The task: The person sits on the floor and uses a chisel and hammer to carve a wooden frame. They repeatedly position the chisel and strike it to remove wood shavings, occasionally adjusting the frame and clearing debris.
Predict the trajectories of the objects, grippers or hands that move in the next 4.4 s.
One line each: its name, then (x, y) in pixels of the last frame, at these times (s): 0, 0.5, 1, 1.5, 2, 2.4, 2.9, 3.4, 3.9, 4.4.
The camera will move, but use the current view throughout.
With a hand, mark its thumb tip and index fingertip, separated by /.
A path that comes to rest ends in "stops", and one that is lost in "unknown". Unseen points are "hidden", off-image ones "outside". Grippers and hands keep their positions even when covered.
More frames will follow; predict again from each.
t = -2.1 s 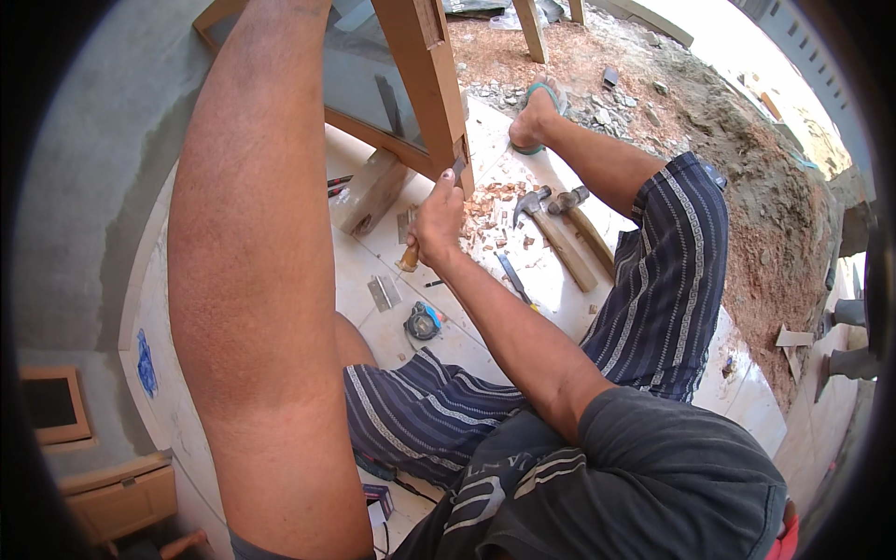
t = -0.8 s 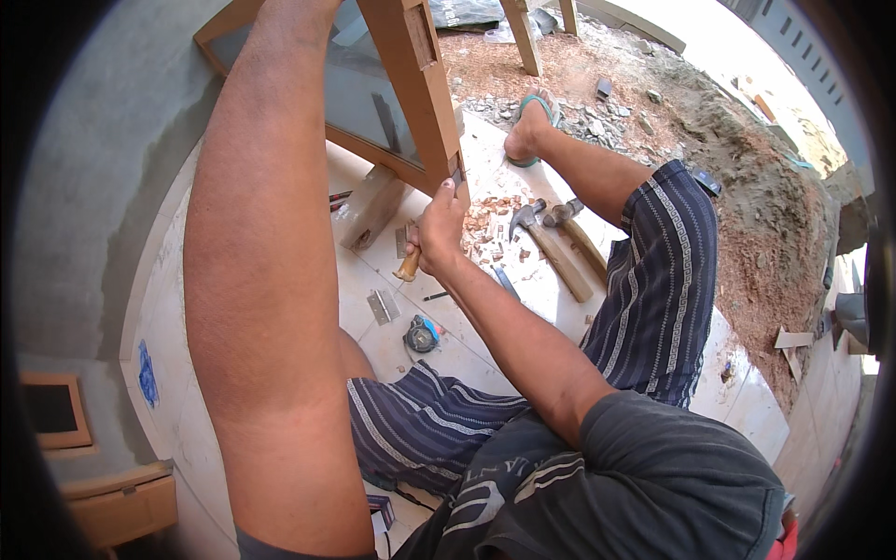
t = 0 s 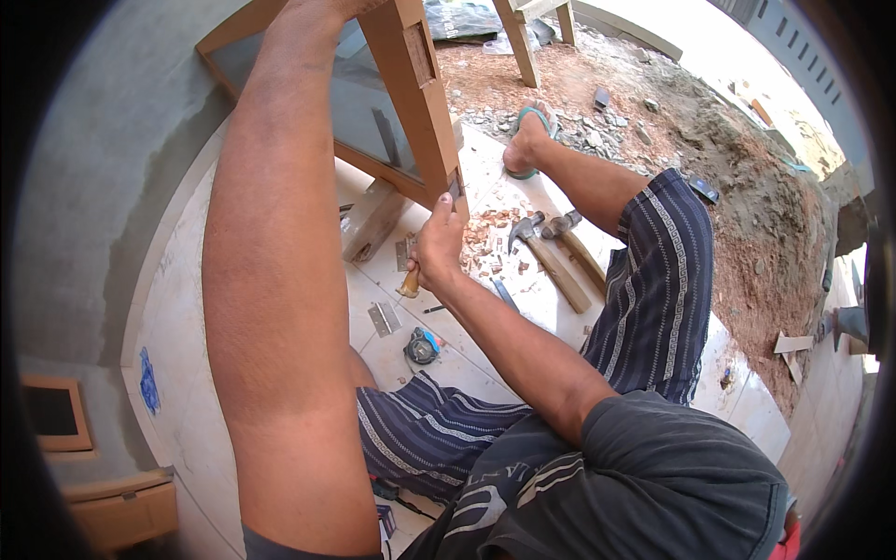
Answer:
wide chisel with wooden handle: (431, 239) (417, 228) (425, 233) (431, 238) (427, 236) (424, 239) (433, 246) (430, 236) (433, 235) (495, 204)
right hand: (446, 195)/(429, 213) (442, 179)/(418, 199) (446, 184)/(423, 205) (451, 194)/(427, 212) (449, 193)/(425, 212) (448, 197)/(426, 212) (444, 202)/(431, 220) (449, 194)/(429, 214) (448, 189)/(429, 211) (467, 181)/(478, 184)

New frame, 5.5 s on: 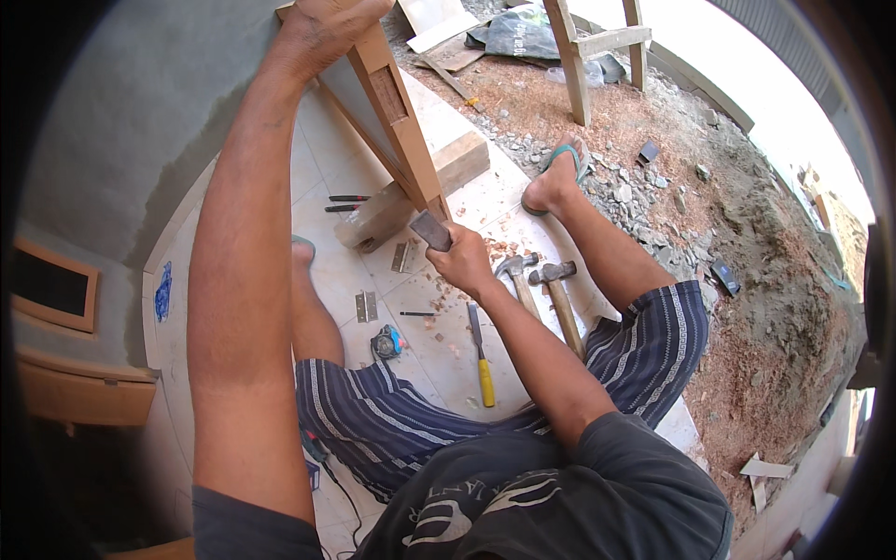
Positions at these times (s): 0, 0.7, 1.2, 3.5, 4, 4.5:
wide chisel with wooden handle: (452, 252) (477, 235) (504, 295) (442, 190) (450, 198) (517, 326)
left hand: outside/(370, 3) (391, 2)/outside (391, 1)/outside unknown
right hand: (434, 246)/(444, 237) (469, 231)/(478, 232) (499, 302)/(500, 295) (448, 174)/(451, 169) (459, 181)/(463, 173) (540, 323)/(533, 323)

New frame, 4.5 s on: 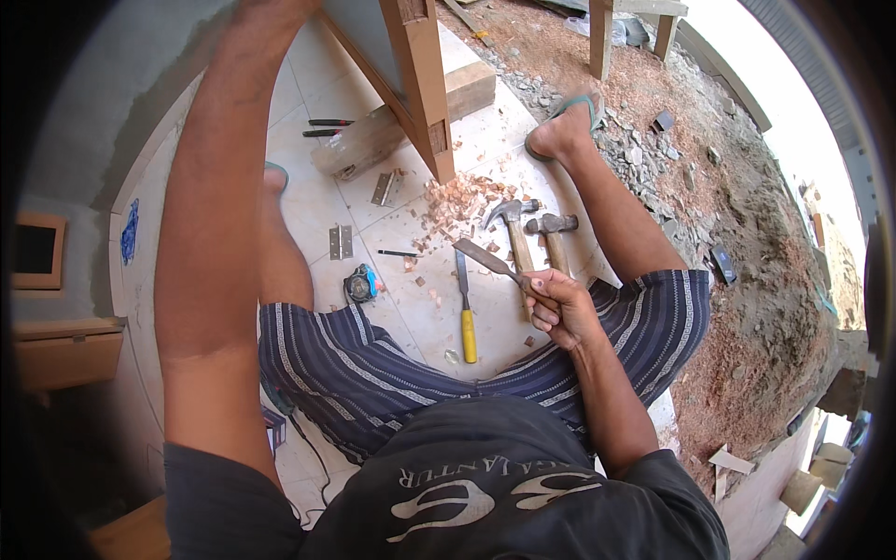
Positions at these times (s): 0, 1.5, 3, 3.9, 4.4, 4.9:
wide chisel with wooden handle: (519, 280) (505, 273) (496, 272) stops
narrow chisel with yellow handle: (465, 307) (473, 304) (424, 295) hidden hidden hidden
left hand: outside (466, 320)/(481, 310) (438, 283)/(427, 265) (647, 168)/(642, 154) (560, 197)/(556, 186) (501, 199)/(498, 190)
right hand: (543, 280)/(535, 278) (494, 294)/(505, 281) (458, 315)/(456, 297) (644, 296)/(677, 272) (625, 275)/(656, 261) (626, 280)/(659, 263)

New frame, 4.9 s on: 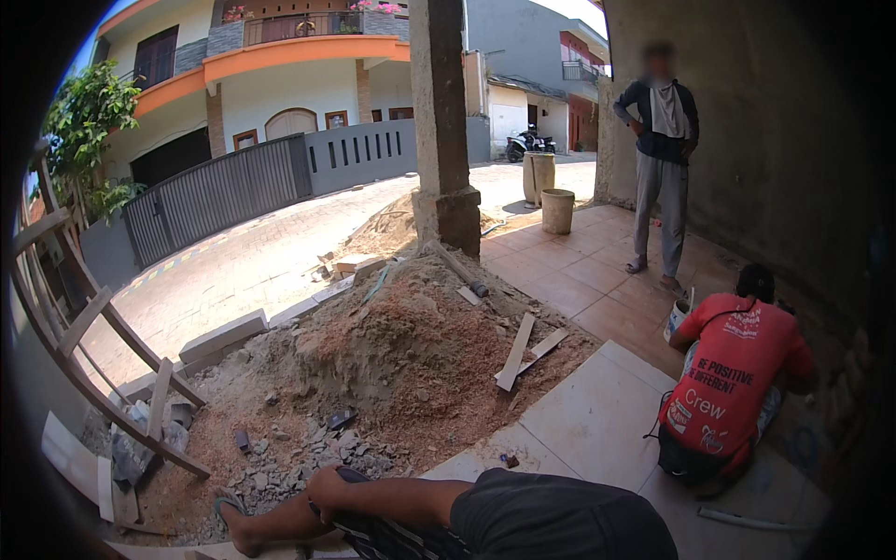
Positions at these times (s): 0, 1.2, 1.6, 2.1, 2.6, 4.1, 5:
right hand: (333, 521)/(323, 492) (329, 515)/(325, 478) (300, 558)/(296, 545) outside outside outside outside

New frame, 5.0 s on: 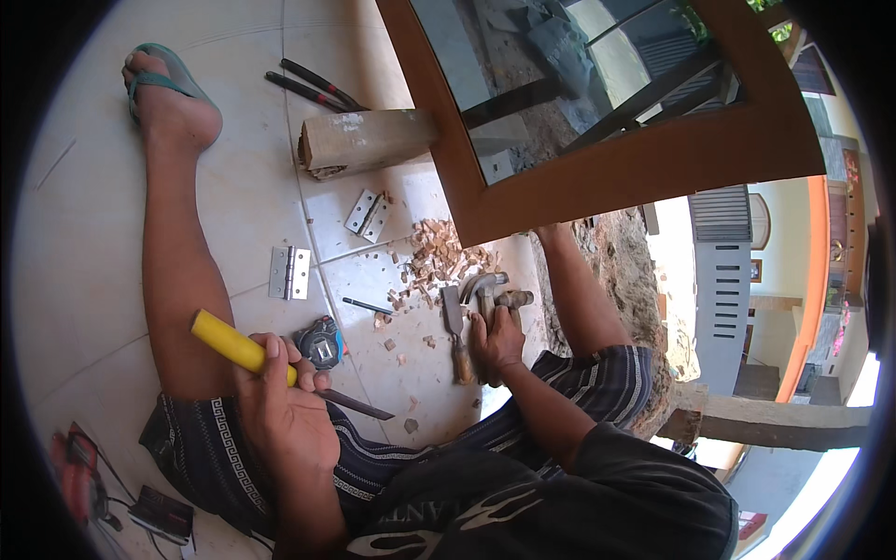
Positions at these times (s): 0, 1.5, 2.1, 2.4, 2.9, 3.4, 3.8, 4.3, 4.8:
narrow chisel with yellow handle: (291, 375) (415, 356) stops
left hand: (266, 345)/(268, 341) (414, 309)/(391, 287) (495, 216)/(471, 191) (526, 211)/(493, 190) (507, 202)/(486, 191) (401, 336)/(368, 332) (406, 336)/(375, 328) (410, 338)/(379, 329) (407, 347)/(381, 332)
right hand: (477, 317)/(494, 319) (462, 307)/(473, 304) (463, 306)/(472, 303) (462, 305)/(472, 303) (464, 307)/(474, 305) stops

